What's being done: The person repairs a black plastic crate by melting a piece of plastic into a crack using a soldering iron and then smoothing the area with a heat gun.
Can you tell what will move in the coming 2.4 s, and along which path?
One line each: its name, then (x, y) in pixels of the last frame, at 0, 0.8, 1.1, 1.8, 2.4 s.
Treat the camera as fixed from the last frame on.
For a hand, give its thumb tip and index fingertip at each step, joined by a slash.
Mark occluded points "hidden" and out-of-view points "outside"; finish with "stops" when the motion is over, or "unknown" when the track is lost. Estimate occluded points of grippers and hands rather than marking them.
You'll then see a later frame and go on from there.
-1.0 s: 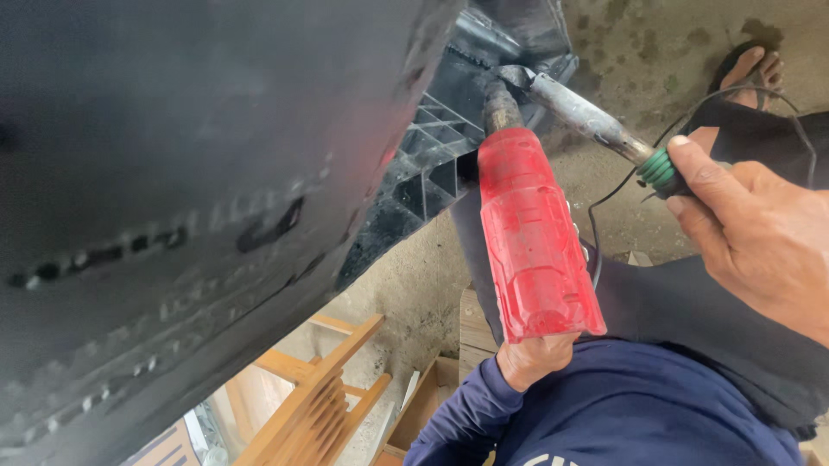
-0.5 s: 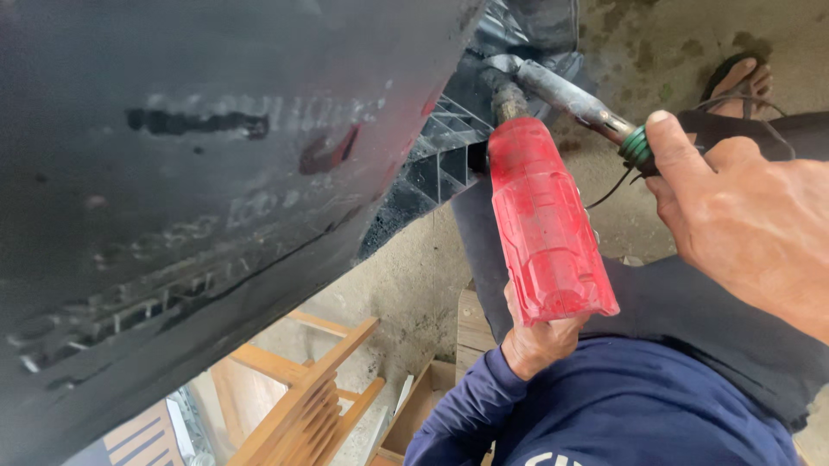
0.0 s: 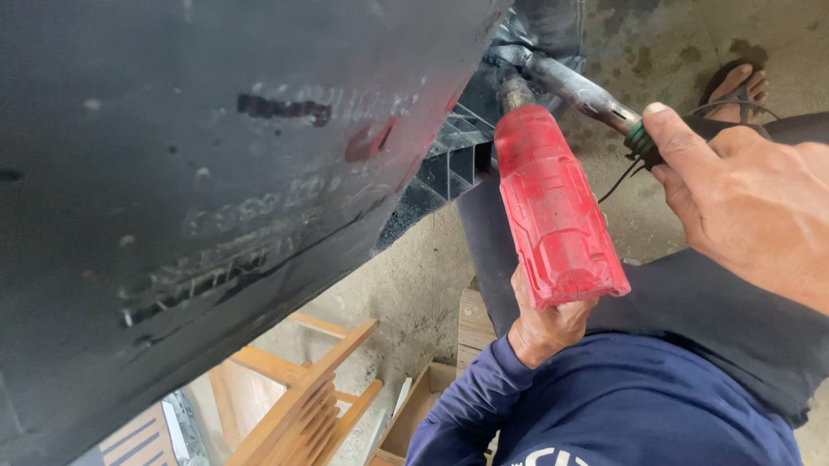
soldering iron with green handle: (619, 118) (606, 118) (603, 117) (609, 119) (647, 130)
left hand: (595, 271)/(608, 269) (607, 276)/(591, 248) stops
right hand: (656, 178)/(659, 110) (645, 175)/(654, 99) (641, 169)/(654, 98) (648, 170)/(657, 94) (695, 184)/(685, 119)

